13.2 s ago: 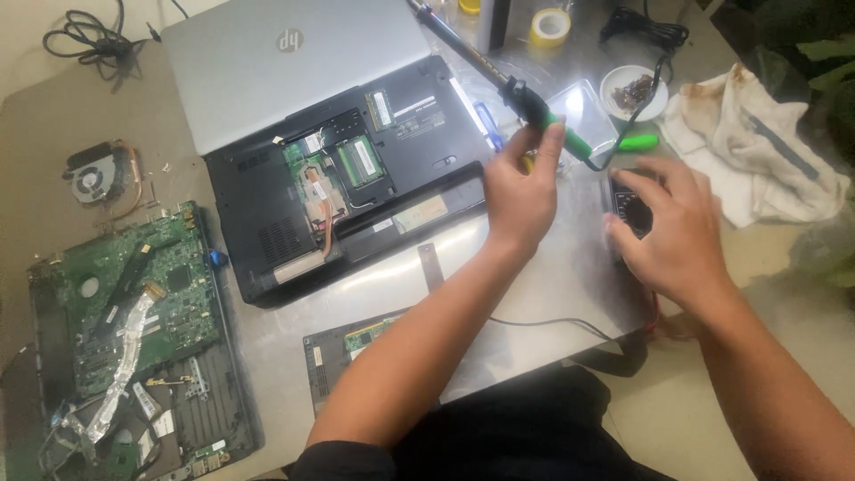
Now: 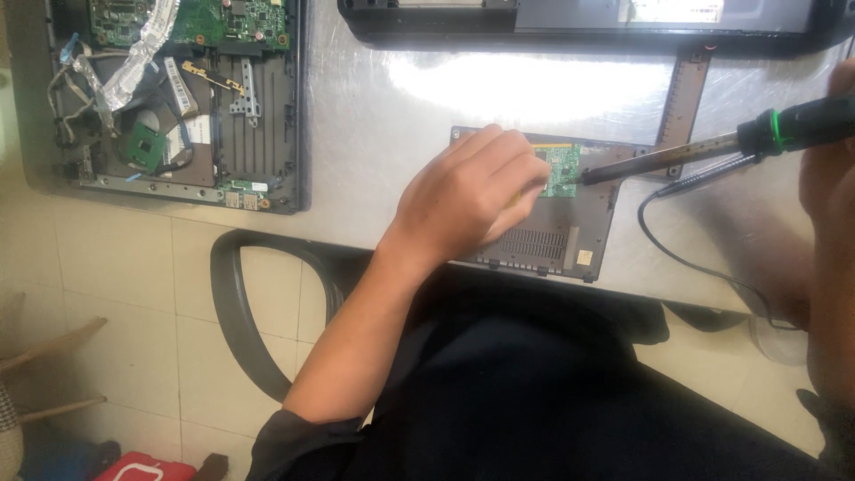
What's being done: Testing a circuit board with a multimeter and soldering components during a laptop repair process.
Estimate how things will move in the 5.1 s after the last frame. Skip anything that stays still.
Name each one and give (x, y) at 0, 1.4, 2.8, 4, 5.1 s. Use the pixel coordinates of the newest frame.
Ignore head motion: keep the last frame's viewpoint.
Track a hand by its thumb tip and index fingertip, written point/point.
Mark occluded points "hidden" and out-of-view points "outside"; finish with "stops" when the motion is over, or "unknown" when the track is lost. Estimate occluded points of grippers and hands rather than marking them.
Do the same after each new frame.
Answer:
right hand: (844, 127)/outside outside outside outside/(852, 93) outside

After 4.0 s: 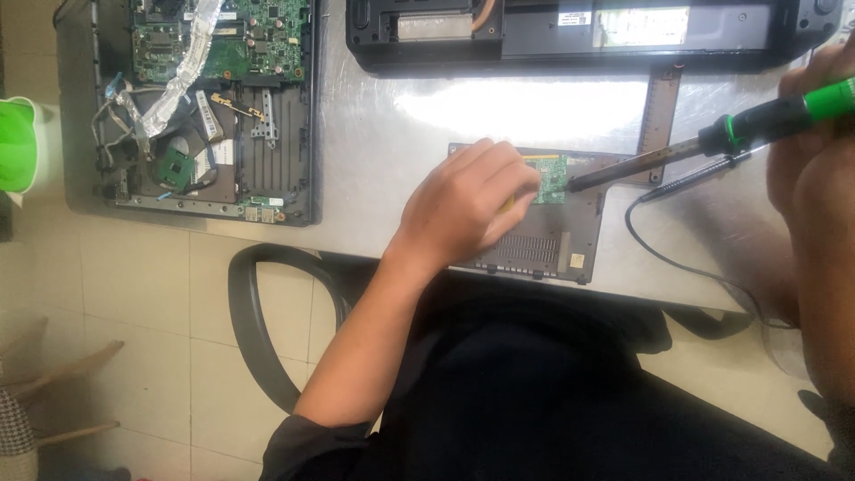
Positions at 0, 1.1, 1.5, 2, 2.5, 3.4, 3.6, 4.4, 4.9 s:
right hand: (830, 88)/(814, 100) (839, 72)/(819, 99) (847, 82)/(830, 108) (836, 90)/(816, 100) (845, 76)/(816, 105) (838, 88)/(810, 100) (837, 71)/(812, 93) (853, 72)/(815, 99) (842, 73)/(809, 89)

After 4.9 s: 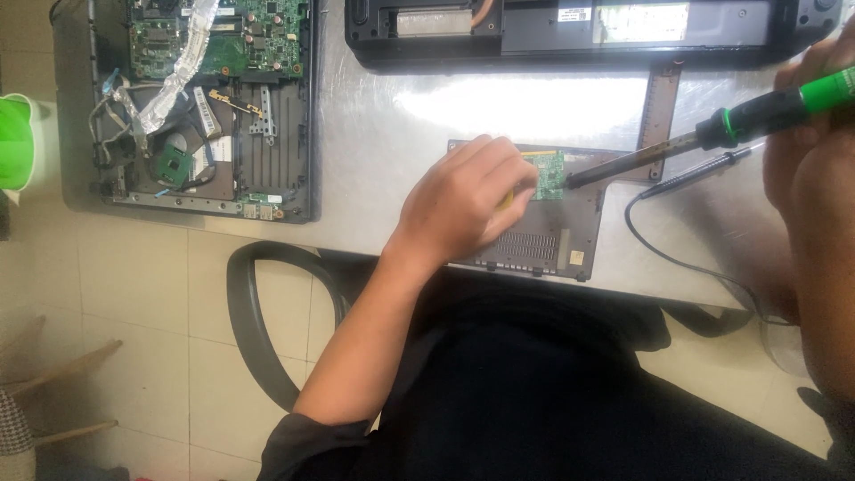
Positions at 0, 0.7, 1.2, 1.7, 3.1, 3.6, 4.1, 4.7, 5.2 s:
green and black soldering iron: (723, 128) (730, 125) (743, 114) (764, 54) outside hidden hidden outside outside
small yellow solder spool: (505, 200) (506, 199) (495, 196) (404, 155) (382, 144) stops
left hand: (526, 186)/(522, 191) (527, 186)/(523, 191) (523, 184)/(519, 195) (417, 147)/(422, 152) (517, 201)/(538, 155) (508, 224)/(543, 148) (620, 162)/(635, 116) outside outside
right hand: (843, 68)/(810, 85) (841, 67)/(812, 91) (816, 79)/(823, 87) (833, 20)/(835, 62) outside outside outside outside outside

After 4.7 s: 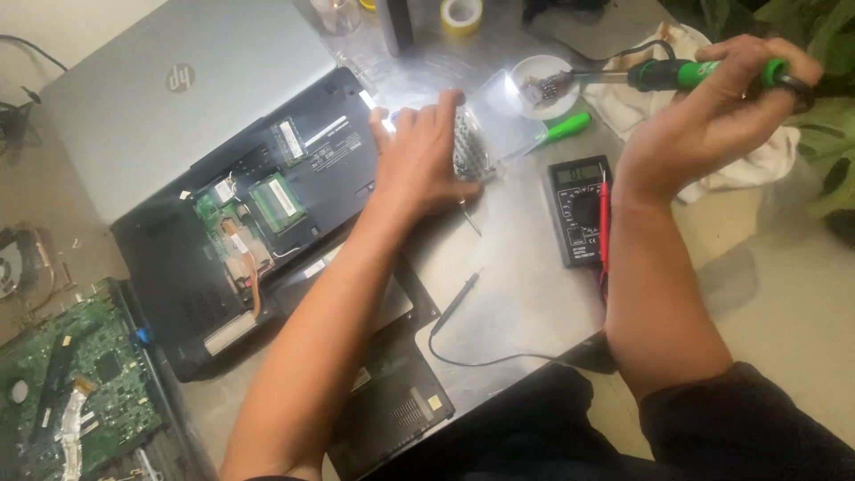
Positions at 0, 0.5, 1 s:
green and black soldering iron: (657, 75) (648, 70) (626, 74)
clear plastic screw box with hinged lid: (481, 134) (459, 81) (456, 84)
left hand: (495, 186)/(460, 107) (462, 133)/(429, 62) (470, 119)/(427, 85)
right hand: (750, 61)/(753, 44) (726, 50)/(722, 38) (692, 51)/(689, 42)

